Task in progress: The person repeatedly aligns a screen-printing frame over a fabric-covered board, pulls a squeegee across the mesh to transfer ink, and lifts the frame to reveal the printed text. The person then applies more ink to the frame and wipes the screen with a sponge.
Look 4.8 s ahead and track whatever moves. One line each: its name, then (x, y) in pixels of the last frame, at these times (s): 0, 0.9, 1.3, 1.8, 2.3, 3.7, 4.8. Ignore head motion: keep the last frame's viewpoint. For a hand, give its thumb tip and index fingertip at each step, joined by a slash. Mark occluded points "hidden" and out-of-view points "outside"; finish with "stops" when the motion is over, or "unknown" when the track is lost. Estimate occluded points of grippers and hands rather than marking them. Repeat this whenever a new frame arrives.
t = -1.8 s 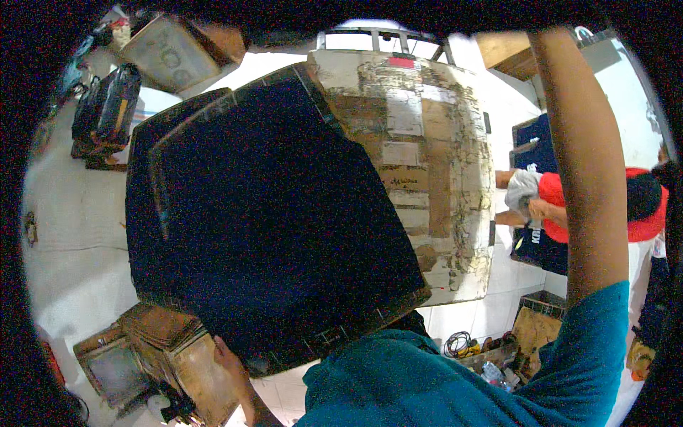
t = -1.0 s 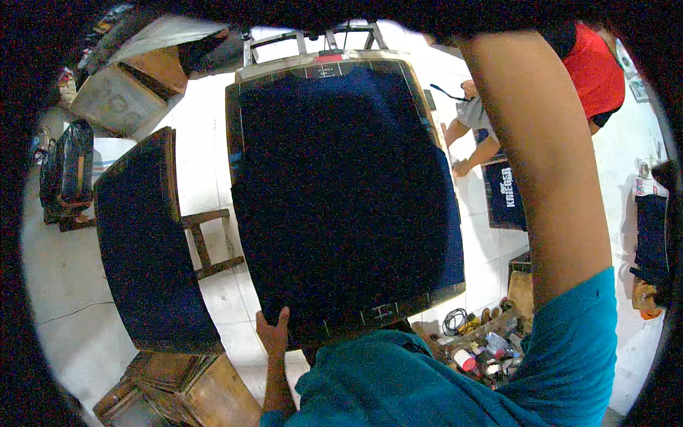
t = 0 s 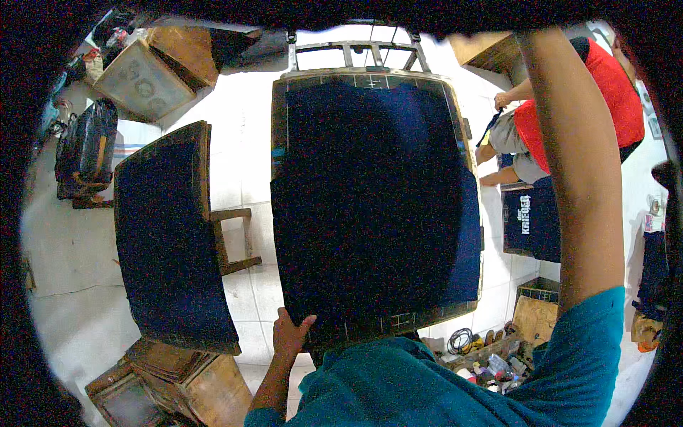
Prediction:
screen-printing frame: hidden (310, 52) (329, 119) (324, 127) (321, 132) (313, 122) hidden
wooden squeegee: hidden (405, 32) (371, 128) (359, 143) (350, 101) (342, 84) hidden
board with navy fabric: (374, 208) (344, 181) stops
left hand: (315, 317)/(289, 314) (216, 174)/(213, 156) (247, 192)/(250, 198) (237, 198)/(242, 209) (234, 200)/(237, 213) (216, 190)/(225, 191) (176, 265)/(172, 262)
right hand: outside (406, 36)/(429, 25) (374, 123)/(368, 121) (360, 139)/(355, 135) (349, 100)/(344, 96) (342, 84)/(339, 77) unknown

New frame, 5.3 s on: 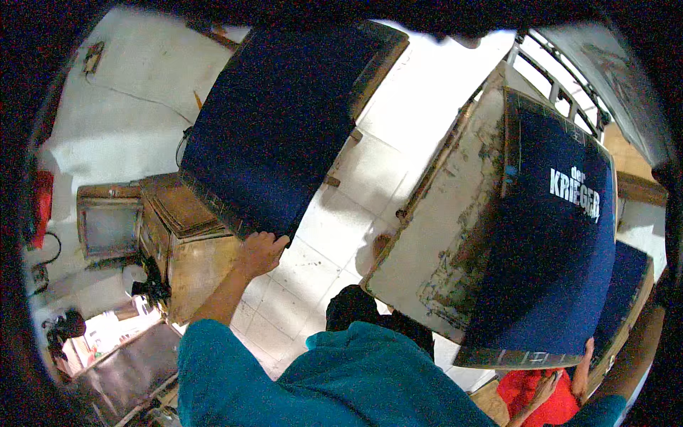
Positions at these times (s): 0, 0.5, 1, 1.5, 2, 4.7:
board with navy fabric: (280, 128) (277, 135) (326, 180) (403, 178) (443, 183) (450, 162)
left hand: (276, 251)/(277, 242) (354, 236)/(353, 229) (224, 239)/(224, 241) (268, 204)/(264, 218) (326, 225)/(311, 208) (334, 217)/(310, 196)

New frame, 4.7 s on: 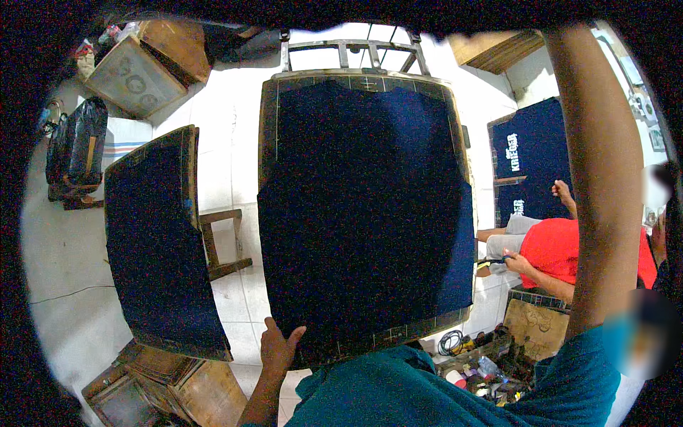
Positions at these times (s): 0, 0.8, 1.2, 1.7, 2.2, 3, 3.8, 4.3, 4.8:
screen-printing frame: hidden hidden hidden (264, 5) (188, 14) hidden hidden hidden hidden
board with navy fabric: (365, 213) (365, 212) (365, 207) (364, 197) stops
left hand: (306, 330)/(274, 325) (305, 326)/(274, 322) (304, 324)/(275, 321) (384, 116)/(369, 94) (397, 101)/(382, 76) (457, 166)/(459, 145) (463, 172)/(464, 147) (457, 284)/(471, 257) (321, 152)/(297, 121)

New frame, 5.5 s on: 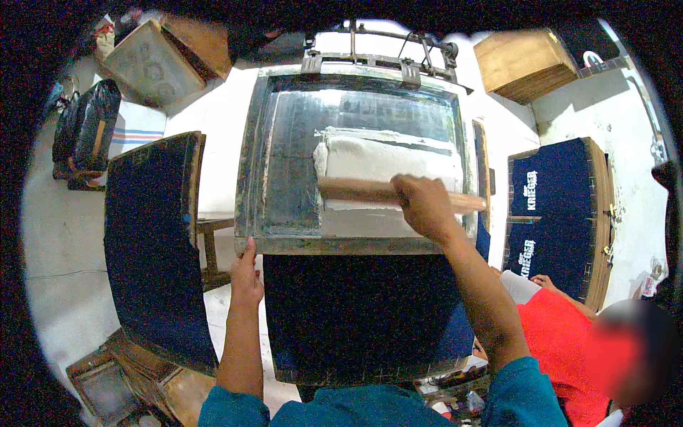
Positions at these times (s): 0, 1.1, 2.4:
wooden squeegee: (401, 195) (399, 130) (400, 202)
right hand: (404, 190)/(400, 187) (400, 132)/(393, 125) (410, 202)/(405, 193)

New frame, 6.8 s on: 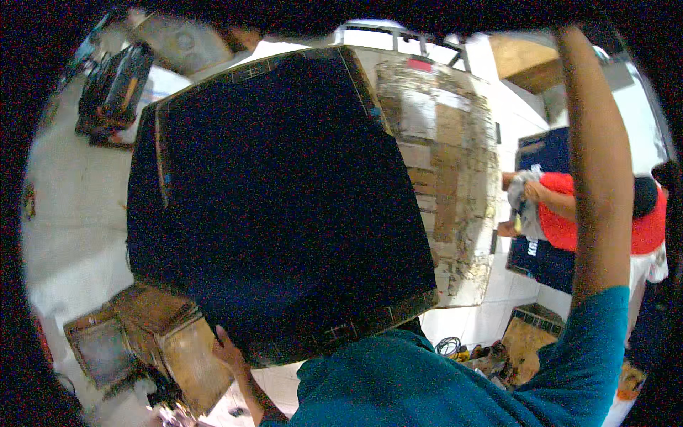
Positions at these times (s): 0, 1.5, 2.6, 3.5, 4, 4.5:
screen-printing frame: hidden hidden (384, 20) (367, 106) (368, 107) (374, 109)
wooden squeegee: hidden hidden (483, 22) (408, 108) (408, 75) (408, 156)
board with navy fabric: (293, 208) (395, 194) (382, 171) stops
left hand: (219, 326)/(221, 326) (312, 299)/(284, 291) (250, 160)/(237, 141) (261, 157)/(264, 167) (259, 159)/(262, 170) (256, 156)/(265, 165)

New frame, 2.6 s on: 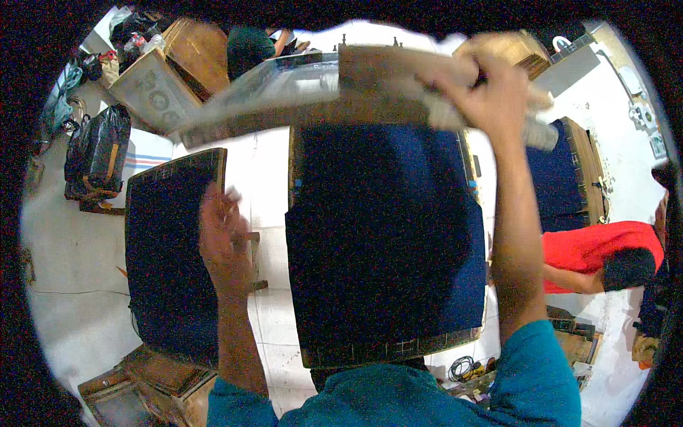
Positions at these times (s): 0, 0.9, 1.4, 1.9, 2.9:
screen-printing frame: (352, 91) (347, 163) (348, 163) (354, 163) (347, 159)
wooden squeegee: (440, 75) (385, 160) (381, 129) (391, 208) (382, 145)
left hand: (251, 237)/(235, 218) (257, 225)/(261, 234) (255, 227)/(259, 236) (252, 224)/(260, 231) (242, 225)/(251, 226)
right hand: (433, 76)/(465, 63) (389, 162)/(385, 157) (380, 131)/(378, 127) (388, 208)/(383, 199) (384, 147)/(383, 136)

